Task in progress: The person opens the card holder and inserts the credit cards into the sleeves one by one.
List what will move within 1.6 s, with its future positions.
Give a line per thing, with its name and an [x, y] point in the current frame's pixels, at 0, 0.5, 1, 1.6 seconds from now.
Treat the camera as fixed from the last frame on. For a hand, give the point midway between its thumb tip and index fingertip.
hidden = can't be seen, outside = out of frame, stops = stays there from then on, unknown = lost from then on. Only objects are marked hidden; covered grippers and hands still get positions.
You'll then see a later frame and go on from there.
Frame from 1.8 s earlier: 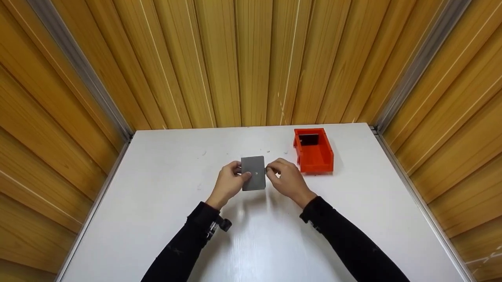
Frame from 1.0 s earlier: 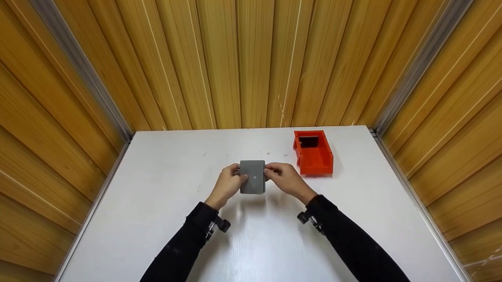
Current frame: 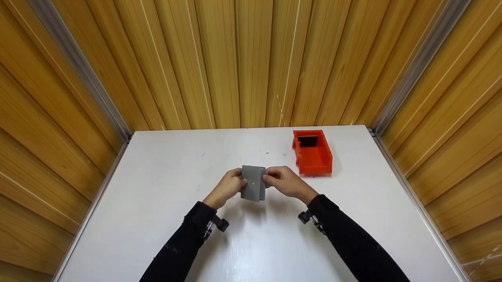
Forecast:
grey card holder: [253, 183] [264, 179] [261, 181] [257, 181]
right hand: [265, 182] [272, 178] stops

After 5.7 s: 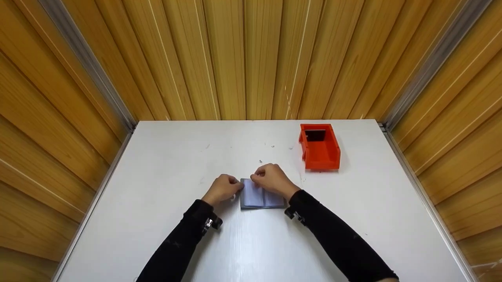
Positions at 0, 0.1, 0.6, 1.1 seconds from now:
right hand: [257, 182] [257, 184] [259, 181] [283, 164]

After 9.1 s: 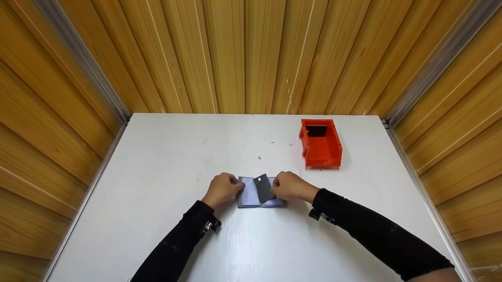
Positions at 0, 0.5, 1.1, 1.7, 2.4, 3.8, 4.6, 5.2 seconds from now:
black credit card: [264, 188] [261, 188] [256, 189] stops
right hand: [279, 196] [277, 197] [273, 199] [270, 200] [267, 200] [283, 183] [280, 182] [269, 177]

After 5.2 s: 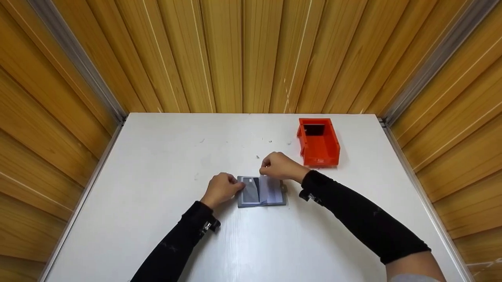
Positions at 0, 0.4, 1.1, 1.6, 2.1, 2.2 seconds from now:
right hand: [267, 176] [261, 177] [253, 181] [252, 181] [266, 169] [271, 164]

